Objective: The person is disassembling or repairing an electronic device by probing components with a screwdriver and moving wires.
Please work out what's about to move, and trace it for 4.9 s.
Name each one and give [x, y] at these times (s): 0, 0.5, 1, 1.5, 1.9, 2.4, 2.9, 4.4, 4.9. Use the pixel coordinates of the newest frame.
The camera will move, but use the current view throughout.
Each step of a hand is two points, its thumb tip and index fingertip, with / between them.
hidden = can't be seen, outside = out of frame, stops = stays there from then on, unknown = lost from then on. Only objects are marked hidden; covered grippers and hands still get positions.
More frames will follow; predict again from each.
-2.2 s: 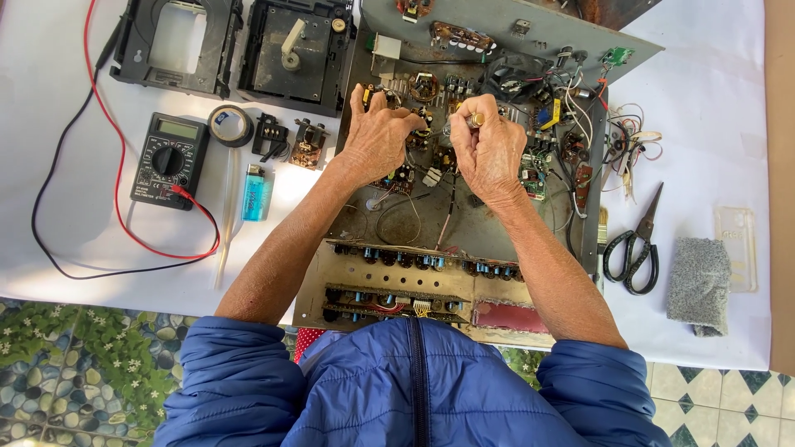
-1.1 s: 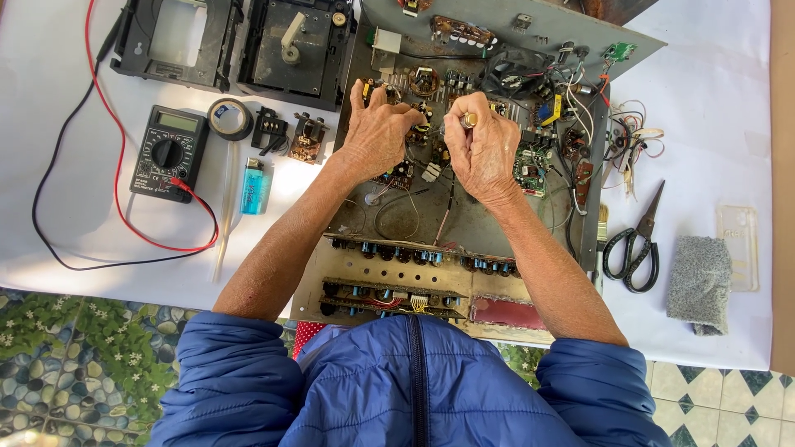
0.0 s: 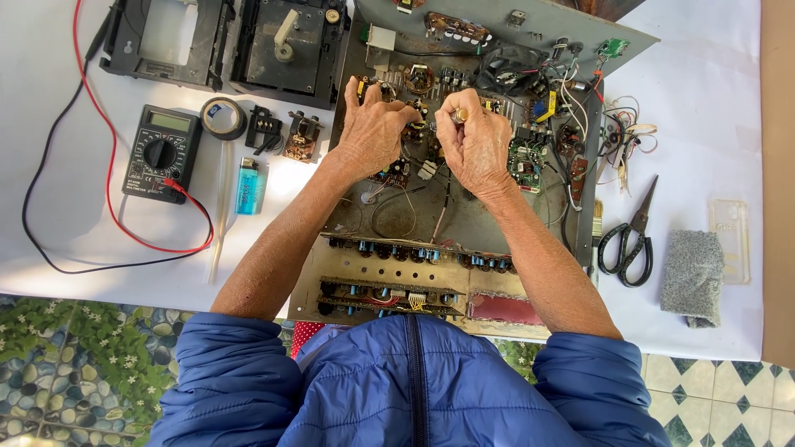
screwdriver with clear yellow handle: [458, 115] [458, 119] [454, 121] [453, 124] [455, 125] [452, 124] [445, 135] [387, 136] [373, 137]
left hand: [392, 124]/[416, 116] [389, 125]/[415, 119] [390, 126]/[416, 118] [391, 123]/[416, 118] [393, 123]/[415, 116] [395, 129]/[412, 123] [395, 130]/[414, 124] [401, 131]/[394, 129] [388, 137]/[371, 135]
right hand: [445, 108]/[449, 116] [443, 110]/[445, 118] [440, 112]/[443, 122] [443, 116]/[442, 125] [444, 114]/[446, 125] [439, 117]/[443, 128] [428, 130]/[432, 136] [382, 156]/[406, 131] [375, 160]/[389, 131]

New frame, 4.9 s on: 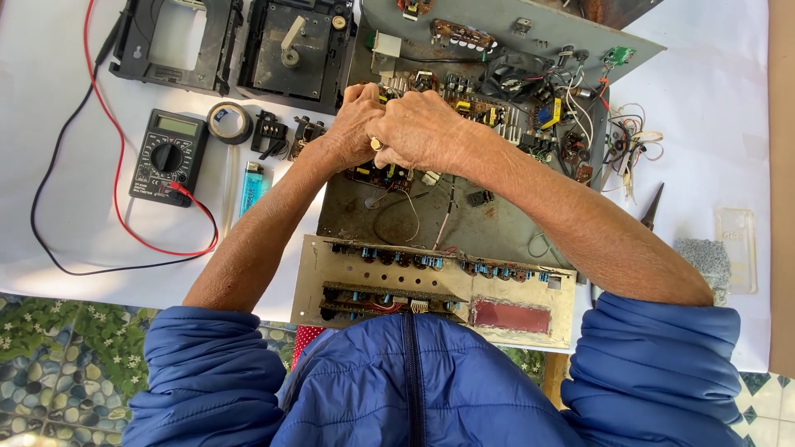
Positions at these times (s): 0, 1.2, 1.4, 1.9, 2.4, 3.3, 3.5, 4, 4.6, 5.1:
screwdriver with clear yellow handle: [376, 143] [402, 137] [406, 135] [435, 123] [449, 132] [443, 145] [440, 147] [438, 151] [414, 164] [380, 161]
left hand: [391, 142]/[374, 140] [389, 132]/[386, 139] [388, 131]/[388, 139] [389, 133]/[402, 134] [390, 124]/[415, 129] [393, 120]/[418, 128] [393, 120]/[418, 128] [394, 120]/[418, 127] [392, 117]/[417, 128] [364, 111]/[397, 117]
right hand: [378, 165]/[392, 136] [387, 149]/[412, 140] [397, 145]/[417, 140] [417, 130]/[426, 132] [430, 135]/[431, 129] [425, 143]/[426, 141] [425, 145]/[426, 144] [424, 150]/[425, 147] [407, 163]/[414, 159] [388, 165]/[388, 176]

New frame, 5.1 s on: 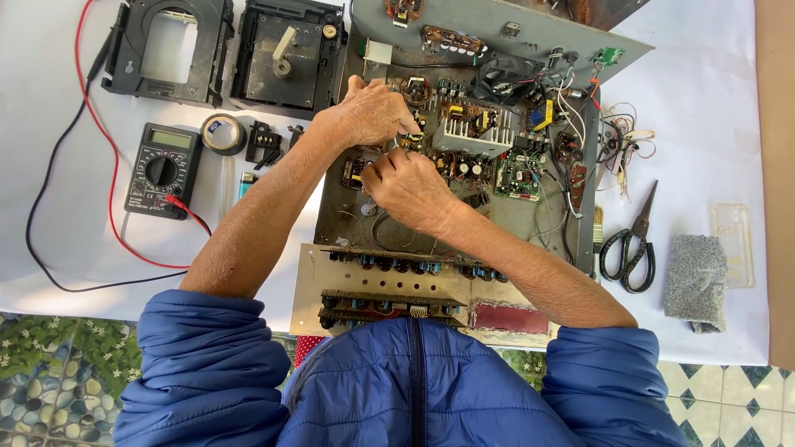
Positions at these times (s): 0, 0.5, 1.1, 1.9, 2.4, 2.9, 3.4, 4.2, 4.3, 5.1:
screwdriver with clear yellow handle: [376, 168] [441, 165] [465, 84] [467, 90] [456, 96] [449, 100] [454, 99] [453, 107] stops
left hand: [359, 119]/[392, 124] [385, 128]/[412, 134] [400, 158]/[413, 138] [407, 166]/[413, 141] [408, 166]/[410, 147] [407, 170]/[409, 147] [403, 171]/[405, 153] [379, 167]/[390, 157] [368, 168]/[380, 160] [324, 201]/[332, 178]
right hand: [384, 171]/[385, 182] [424, 170]/[424, 159] [451, 80]/[456, 85] [452, 84]/[454, 90] [434, 91]/[442, 96] [430, 97]/[437, 99] [433, 95]/[444, 98] [444, 100]/[444, 108] stops

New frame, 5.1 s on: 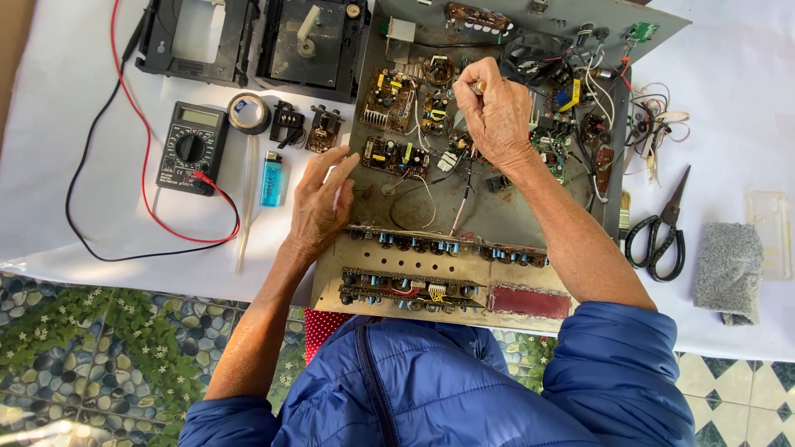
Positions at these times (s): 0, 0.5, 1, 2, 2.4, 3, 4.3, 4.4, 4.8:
left hand: [345, 179]/[353, 154] [350, 179]/[352, 155] [351, 180]/[350, 155] [354, 183]/[350, 156] [360, 170]/[353, 147] [394, 144]/[398, 125] [392, 143]/[395, 131] stops

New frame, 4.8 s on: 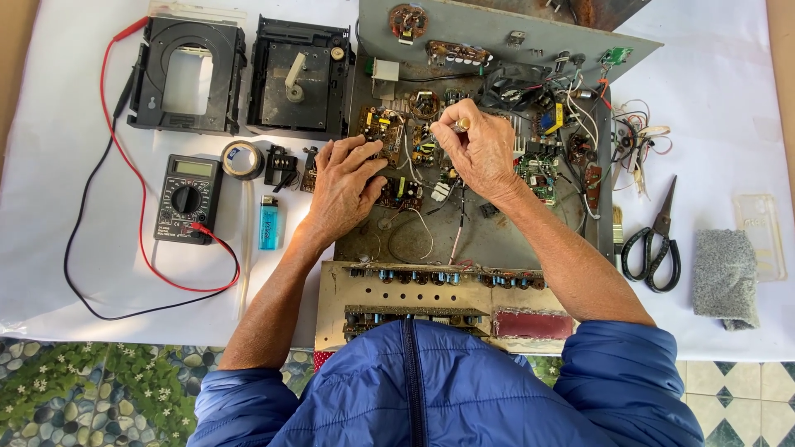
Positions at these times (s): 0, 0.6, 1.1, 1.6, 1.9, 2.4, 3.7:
screwdriver with clear yellow handle: [461, 124] [456, 127] [444, 128] [448, 123] [441, 129] [448, 127] [448, 127]
right hand: [439, 120]/[447, 126] [436, 122]/[444, 127] [425, 129]/[434, 135] [430, 125]/[440, 128] [425, 132]/[436, 134] [430, 125]/[438, 129] [424, 122]/[440, 129]

